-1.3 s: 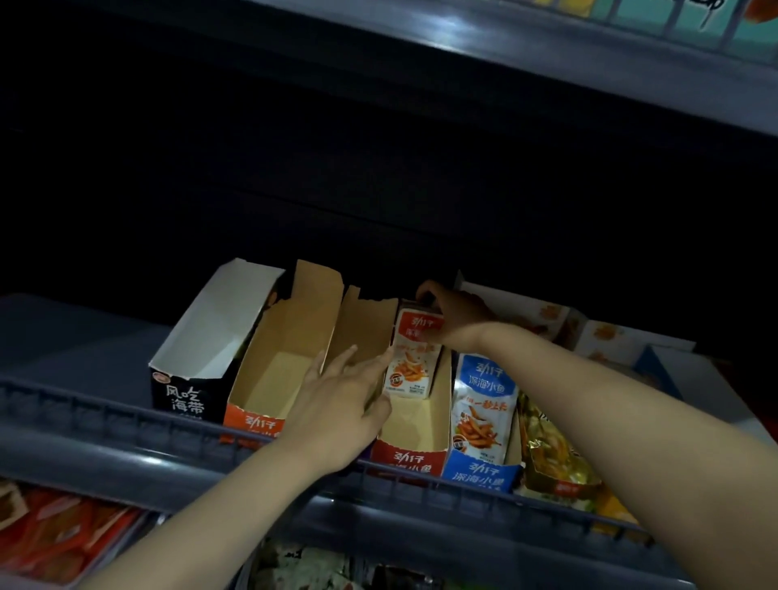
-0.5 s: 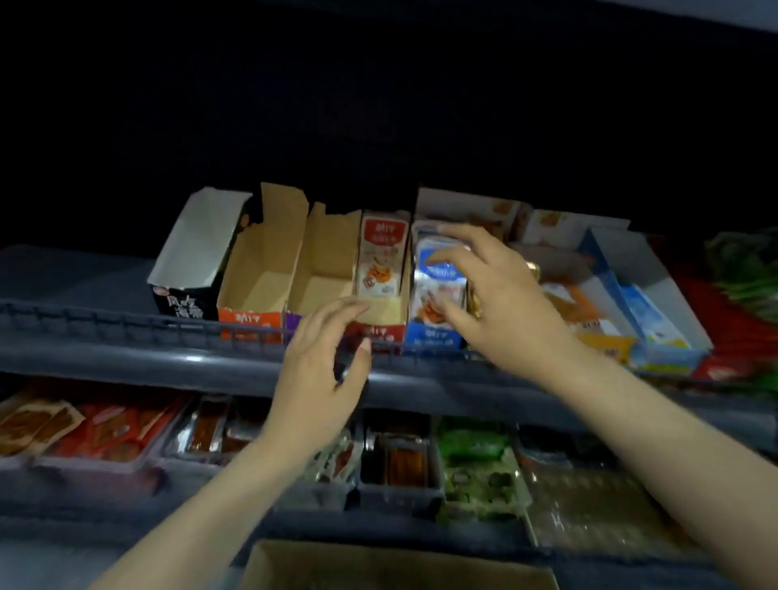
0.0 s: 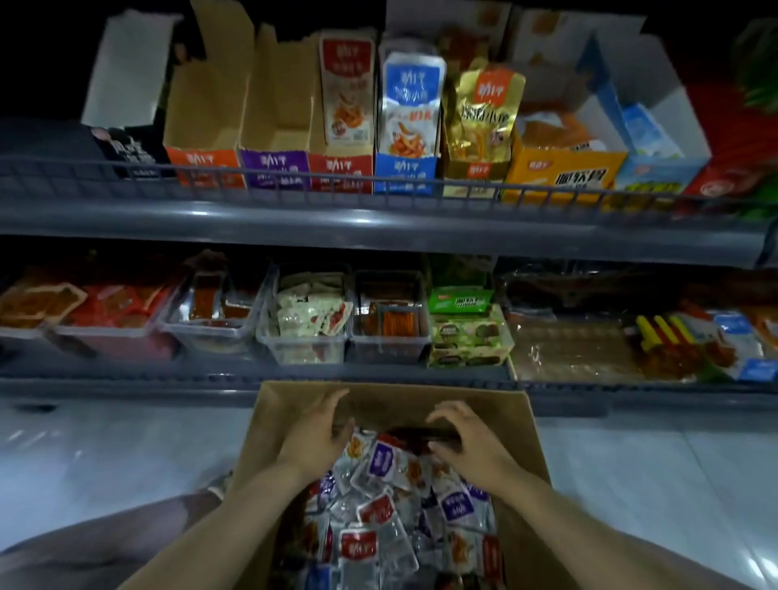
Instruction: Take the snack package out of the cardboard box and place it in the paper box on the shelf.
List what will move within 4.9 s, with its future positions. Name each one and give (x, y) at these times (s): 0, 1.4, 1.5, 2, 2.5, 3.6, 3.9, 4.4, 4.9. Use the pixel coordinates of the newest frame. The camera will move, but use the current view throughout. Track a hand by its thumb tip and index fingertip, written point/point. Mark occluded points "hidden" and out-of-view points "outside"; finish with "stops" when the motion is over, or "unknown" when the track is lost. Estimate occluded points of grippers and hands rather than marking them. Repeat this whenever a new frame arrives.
orange-topped snack packets: hidden (410, 481) (406, 486) (396, 501) (385, 474) (429, 351) (433, 357) (456, 361) (470, 363)
purple-topped snack packet: (378, 468) (385, 460) (388, 458) (386, 454) (378, 444) (430, 285) (419, 279) (423, 309) (389, 350)
left hand: (357, 416)/(351, 382) (380, 469)/(370, 457) (381, 478)/(379, 465) (376, 485)/(369, 476) (378, 460)/(366, 446) (419, 355)/(419, 345) (415, 348)/(411, 327) (420, 344)/(416, 316) (392, 317)/(402, 342)
right hand: (428, 442)/(424, 421) (433, 476)/(443, 464) (431, 482)/(440, 470) (412, 481)/(415, 481) (425, 464)/(413, 468) (468, 355)/(461, 352) (457, 366)/(484, 322) (463, 360)/(450, 346) (465, 353)/(451, 348)

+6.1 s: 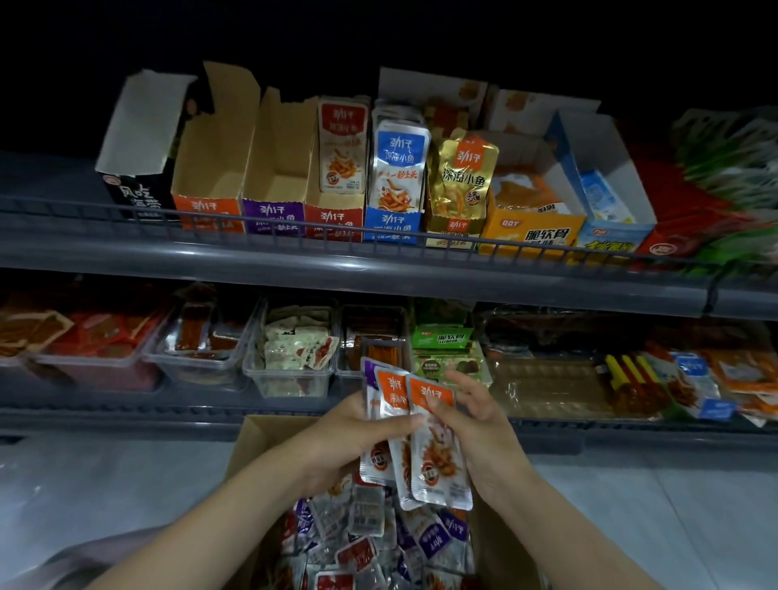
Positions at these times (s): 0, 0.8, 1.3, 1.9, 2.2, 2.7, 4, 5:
orange-topped snack packets: (432, 440) (415, 413) (351, 329) (276, 215) (267, 128) (249, 78) (251, 137) (241, 122)
purple-topped snack packet: (374, 423) (364, 392) (286, 306) (179, 174) (141, 147) (141, 143) (157, 157) (263, 29)
left hand: (422, 418)/(425, 407) (402, 389)/(397, 375) (331, 323)/(318, 290) (234, 203)/(225, 181) (157, 92)/(176, 119) (153, 97)/(164, 130) (168, 115)/(173, 160) (216, 49)/(244, 66)
right hand: (421, 398)/(438, 366) (418, 376)/(404, 373) (352, 301)/(374, 259) (257, 156)/(271, 150) (231, 92)/(245, 77) (218, 65)/(223, 19) (238, 91)/(228, 75) (288, 7)/outside

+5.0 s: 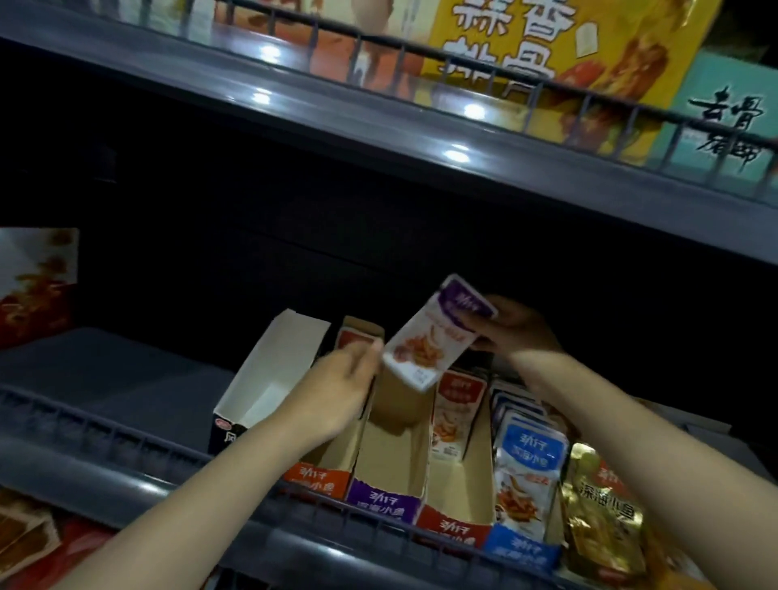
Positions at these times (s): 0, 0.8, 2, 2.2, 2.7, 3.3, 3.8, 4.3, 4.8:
purple-topped snack packet: (435, 332) (402, 385) (401, 398) stops
left hand: (390, 342)/(401, 350) (373, 422)/(387, 367) outside outside outside outside outside outside outside
right hand: (453, 311)/(457, 304) (419, 357)/(417, 352) outside outside outside outside outside outside outside

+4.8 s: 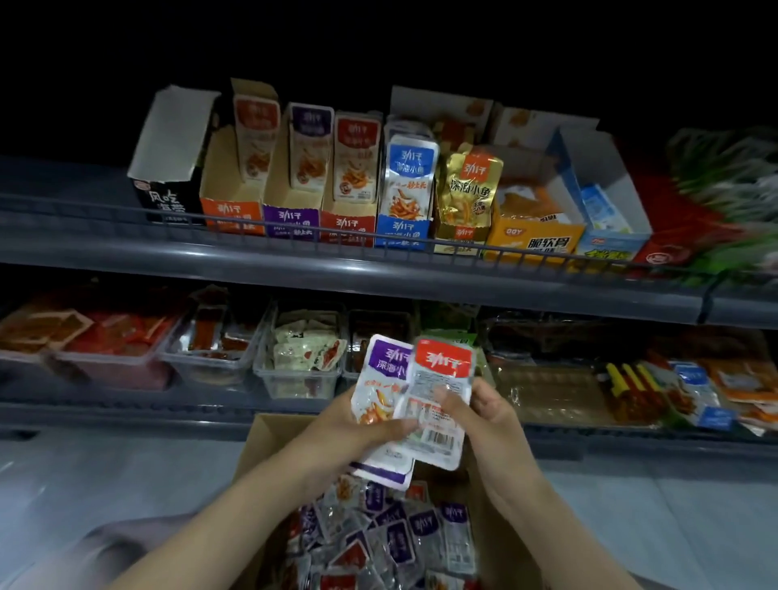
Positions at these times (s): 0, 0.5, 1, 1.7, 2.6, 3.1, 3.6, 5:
red-topped snack packet: (434, 403) (414, 422) (424, 416) (428, 422) (403, 376) (353, 291) (373, 88) (342, 156)
pair of purple-topped snack packets: (382, 411) (386, 425) (386, 419) (363, 387) (363, 366) (305, 240) (270, 134) (275, 153)
left hand: (416, 424)/(413, 392) (404, 383)/(426, 396) (404, 393)/(404, 382) (341, 356)/(345, 366) (378, 369)/(379, 357) (329, 256)/(325, 240) (266, 107)/(268, 110) (270, 128)/(267, 129)
right hand: (435, 394)/(432, 382) (440, 379)/(414, 406) (422, 403)/(409, 401) (425, 410)/(416, 400) (408, 364)/(412, 349) (352, 274)/(372, 217) (389, 80)/(394, 68) (331, 79)/(327, 77)

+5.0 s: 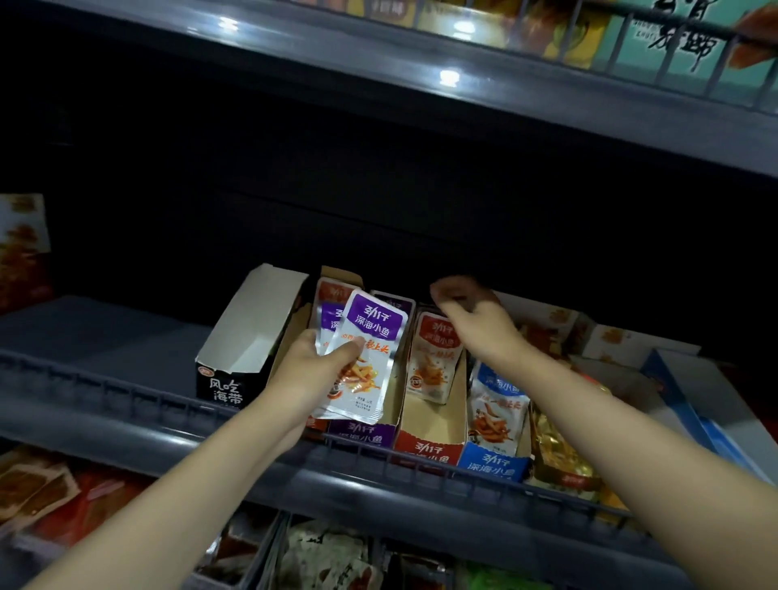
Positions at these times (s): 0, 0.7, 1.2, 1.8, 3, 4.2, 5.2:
pair of purple-topped snack packets: (361, 358) (363, 378) (391, 293) (382, 337) stops
left hand: (364, 335)/(357, 332) (364, 361)/(349, 349) (343, 347)/(342, 313) (345, 375)/(352, 338) (359, 421)/(357, 362) outside outside
right hand: (432, 290)/(427, 287) (370, 353)/(365, 322) (396, 281)/(402, 257) (381, 322)/(378, 292) (419, 365)/(407, 329) outside outside

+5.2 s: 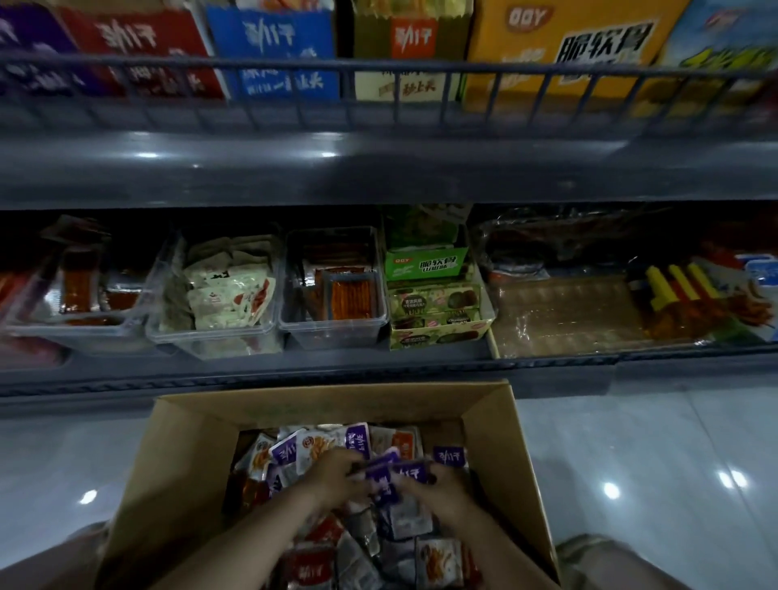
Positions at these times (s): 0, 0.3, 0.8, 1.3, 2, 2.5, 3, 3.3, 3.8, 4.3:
three purple-topped snack packets: (389, 487) (351, 465) (340, 474) (330, 491) (330, 491) (329, 449) (205, 528) (89, 461) hidden outside
left hand: (380, 487)/(374, 482) (361, 426)/(353, 422) (248, 403)/(315, 418) (310, 448)/(333, 426) (270, 378)/(333, 436) (288, 381)/(342, 405) (196, 574)/(304, 487) (38, 554)/(190, 396) unknown
right hand: (392, 477)/(396, 475) (378, 409)/(369, 425) (345, 431)/(355, 410) (322, 456)/(336, 414) (313, 456)/(340, 399) (342, 382)/(348, 339) (204, 485)/(277, 313) (40, 399)/(117, 176) unknown

